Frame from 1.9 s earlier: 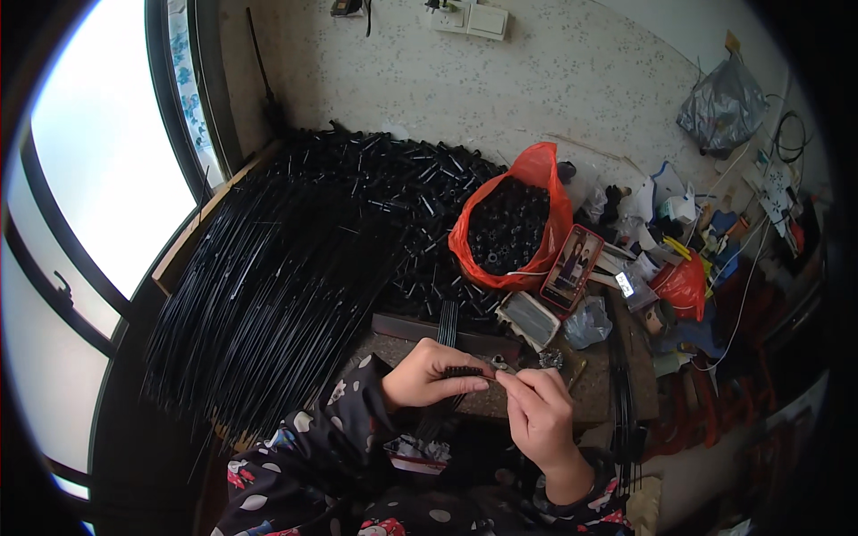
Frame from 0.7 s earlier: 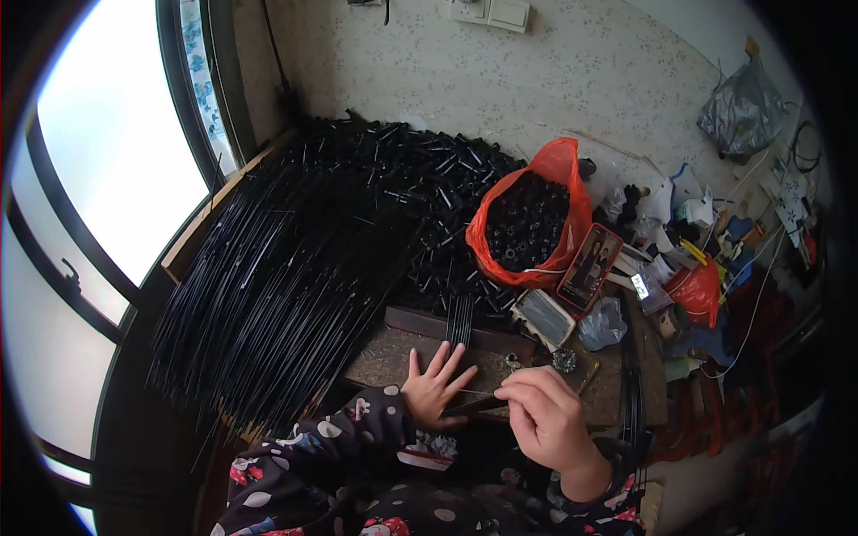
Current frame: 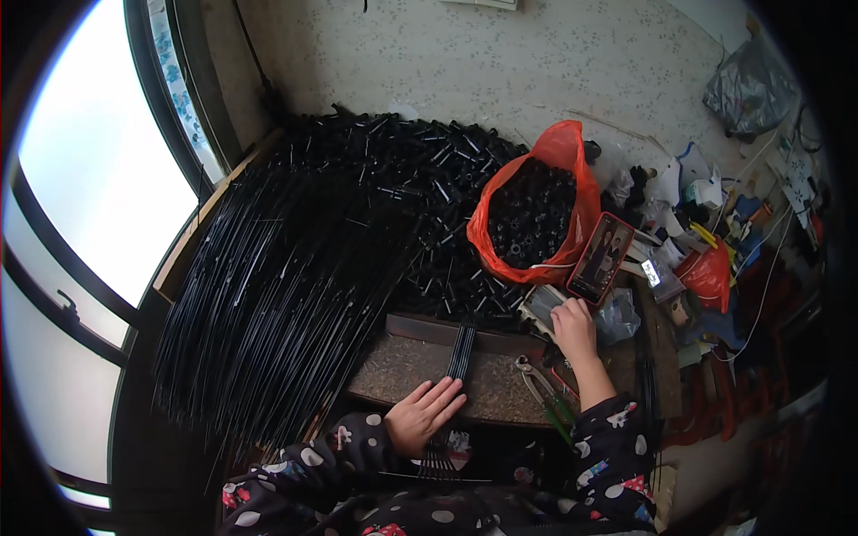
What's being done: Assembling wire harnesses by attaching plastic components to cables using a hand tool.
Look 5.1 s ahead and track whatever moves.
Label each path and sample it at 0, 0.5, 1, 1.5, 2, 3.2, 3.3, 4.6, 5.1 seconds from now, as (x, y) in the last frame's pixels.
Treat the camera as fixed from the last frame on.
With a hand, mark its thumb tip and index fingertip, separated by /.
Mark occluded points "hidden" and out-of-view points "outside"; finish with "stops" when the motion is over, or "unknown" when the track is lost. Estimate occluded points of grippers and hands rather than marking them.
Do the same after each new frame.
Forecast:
right hand: (552, 317)/(555, 316) (548, 316)/(548, 313) (505, 337)/(498, 334) (502, 335)/(494, 332) (496, 334)/(490, 331) (554, 320)/(557, 317) (555, 321)/(557, 318) (525, 335)/(521, 331) (517, 336)/(509, 332)

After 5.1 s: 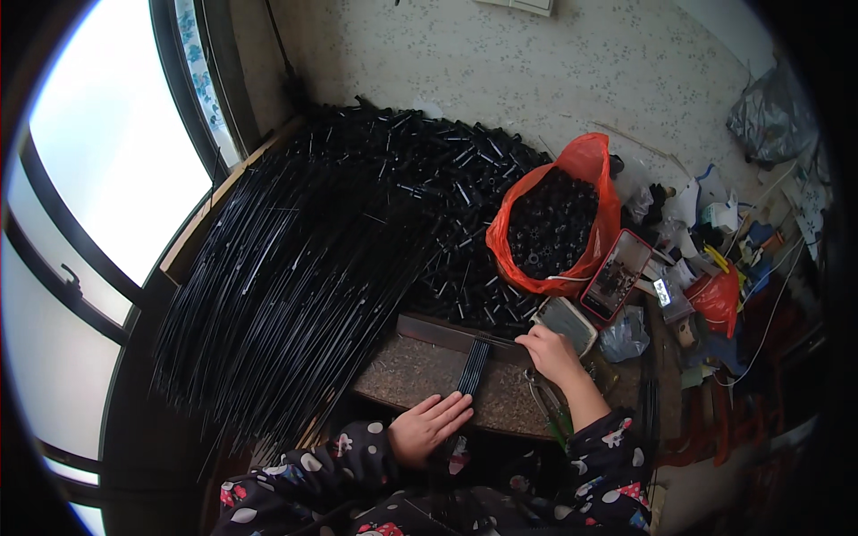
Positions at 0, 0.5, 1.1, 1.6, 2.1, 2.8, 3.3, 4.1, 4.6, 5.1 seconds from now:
bundle of black umbrella ribs: (456, 413) (451, 416) (553, 515) (480, 405) (468, 443) (476, 446) (481, 437) (465, 459) (470, 470) (472, 466)
thin metal wire: (503, 339) hidden hidden hidden hidden hidden hidden (468, 416) stops
left hand: (440, 456)/(471, 409) (455, 464)/(468, 407) (471, 472)/(497, 457) (445, 391)/(484, 391) (511, 403)/(521, 379) (438, 216)/(444, 203) (474, 216)/(487, 204) (453, 366)/(453, 356) (475, 243)/(460, 233) (453, 370)/(456, 366)
right hand: (527, 346)/(519, 342) (491, 428)/(468, 362) unknown

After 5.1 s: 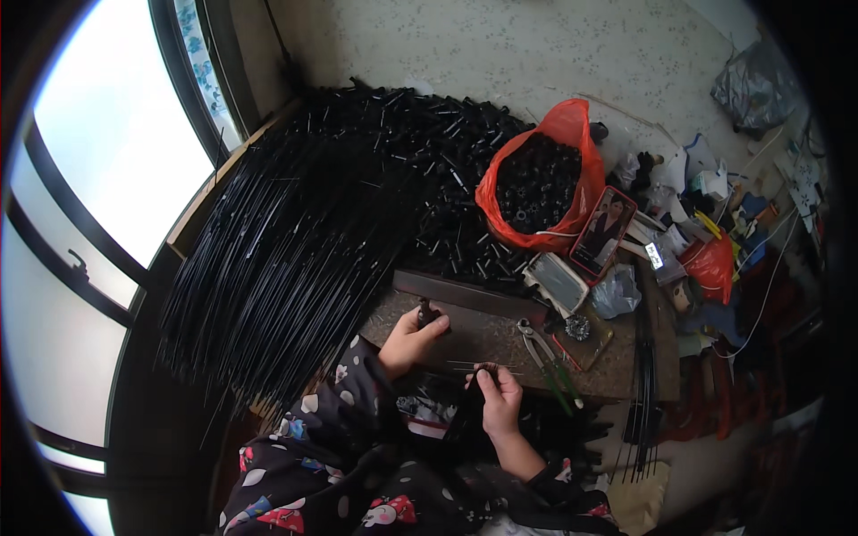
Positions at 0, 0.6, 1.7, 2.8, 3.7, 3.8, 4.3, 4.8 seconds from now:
bundle of black umbrella ribs: (469, 422) (455, 444) (451, 448) (450, 446) (442, 459) (445, 449) stops
long black plastic runner: (425, 314) (425, 369) (418, 363) (425, 390) (413, 384) (417, 376) (430, 342) (459, 363)
left hand: (447, 325)/(450, 322) (435, 387)/(443, 370) (442, 388)/(447, 375) (453, 399)/(455, 373) (431, 412)/(436, 403) (439, 394)/(440, 387) (454, 345)/(473, 325) (459, 368)/(469, 351)
right hand: (482, 372)/(477, 367) (474, 387)/(470, 383) (463, 393)/(470, 386) (464, 391)/(471, 383) (453, 410)/(433, 402) (454, 404)/(438, 395) (459, 395)/(455, 393) (461, 400)/(456, 398)

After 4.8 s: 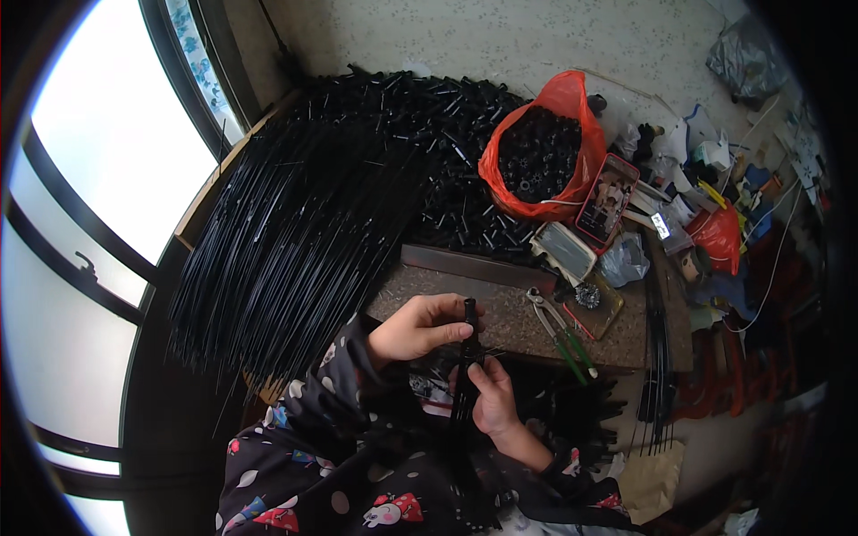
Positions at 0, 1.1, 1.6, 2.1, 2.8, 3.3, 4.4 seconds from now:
bundle of black umbrella ribs: (463, 418) (459, 426) (462, 422) (460, 419) (458, 450) (462, 424) (456, 380)
long black plastic runner: (471, 326) (461, 340) (469, 342) (491, 348) (478, 413) (468, 399) (471, 331)
left hand: (470, 329)/(480, 313) (468, 348)/(459, 339) (476, 358)/(457, 345) (471, 378)/(480, 350) (453, 419)/(459, 409) (451, 405)/(458, 399) (476, 384)/(483, 342)
right hand: (474, 367)/(469, 365) (466, 376)/(456, 368) (469, 378)/(461, 365) (488, 377)/(478, 359) (461, 422)/(445, 392) (464, 415)/(454, 400) (461, 369)/(476, 358)

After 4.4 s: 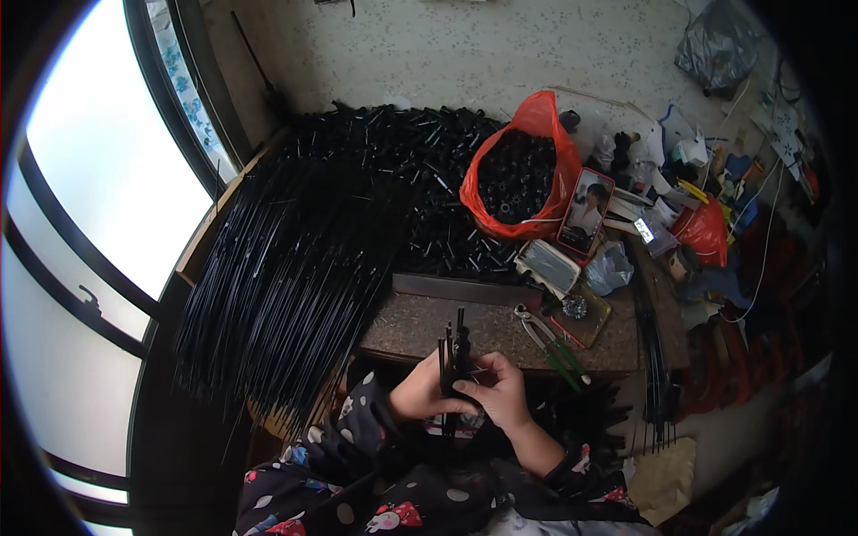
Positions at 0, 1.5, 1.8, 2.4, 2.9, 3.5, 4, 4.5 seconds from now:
bundle of black umbrella ribs: (450, 395) (424, 332) (404, 335) (421, 335) (394, 333) (414, 333) (405, 335) (404, 332)
green-handled pincers: (550, 344) (518, 358) (504, 360) (507, 372) (480, 406) (480, 398) (486, 384) (494, 380)
long black plastic runner: (461, 348) (431, 299) (412, 304) (436, 313) (411, 304) (435, 309) (416, 310) (413, 310)
left hand: (470, 397)/(473, 357) (467, 381)/(440, 268) (464, 381)/(422, 267) (460, 384)/(451, 294) (438, 392)/(442, 304) (467, 391)/(456, 308) (470, 364)/(456, 316) (442, 349)/(430, 305)
right hand: (454, 384)/(468, 373) (526, 418)/(533, 409) (537, 413)/(548, 404) (520, 394)/(524, 371) (494, 453)/(480, 446) (483, 435)/(466, 417) (473, 419)/(475, 411) (501, 416)/(500, 393)

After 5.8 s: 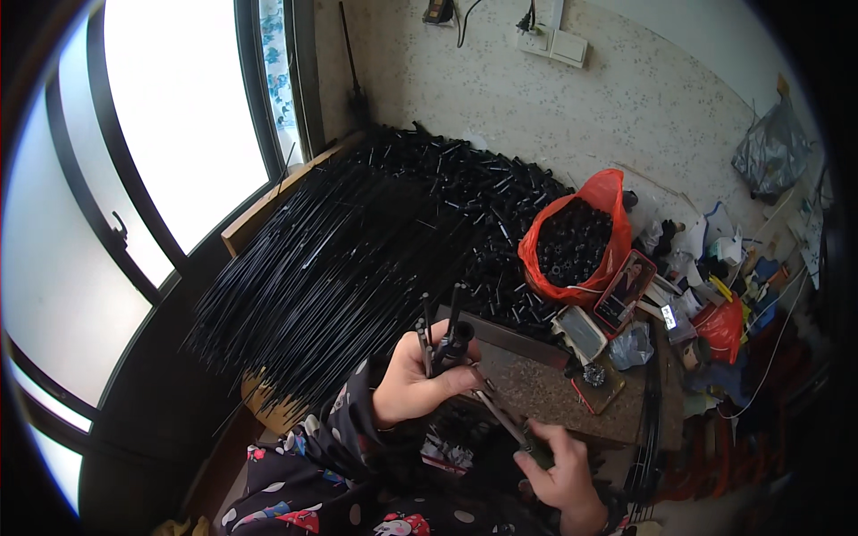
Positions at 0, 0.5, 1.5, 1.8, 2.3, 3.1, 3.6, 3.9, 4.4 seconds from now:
bundle of black umbrella ribs: (438, 359) (456, 369) (500, 375) (478, 364) (490, 371) (515, 405) (521, 400) (457, 368) (478, 376)
green-handled pincers: (516, 426) (504, 441) (505, 446) (557, 391) (577, 363) (603, 382) (605, 444) (554, 396) (513, 447)
long black plastic runner: (454, 343) (476, 351) (519, 364) (485, 352) (497, 368) (534, 392) (539, 388) (462, 352) (491, 358)
left hand: (479, 379)/(478, 355) (488, 431)/(492, 356) (535, 409)/(525, 373) (526, 401)/(517, 352) (524, 411)/(522, 366) (550, 436)/(548, 370) (548, 443)/(555, 362) (504, 399)/(504, 325) (520, 406)/(506, 380)
right hand: (521, 450)/(535, 428) (506, 476)/(496, 467) (487, 478)/(479, 465) (537, 417)/(541, 416) (594, 381)/(593, 373) (540, 414)/(553, 401) (522, 419)/(551, 411) (533, 435)/(526, 431) (523, 476)/(500, 442)

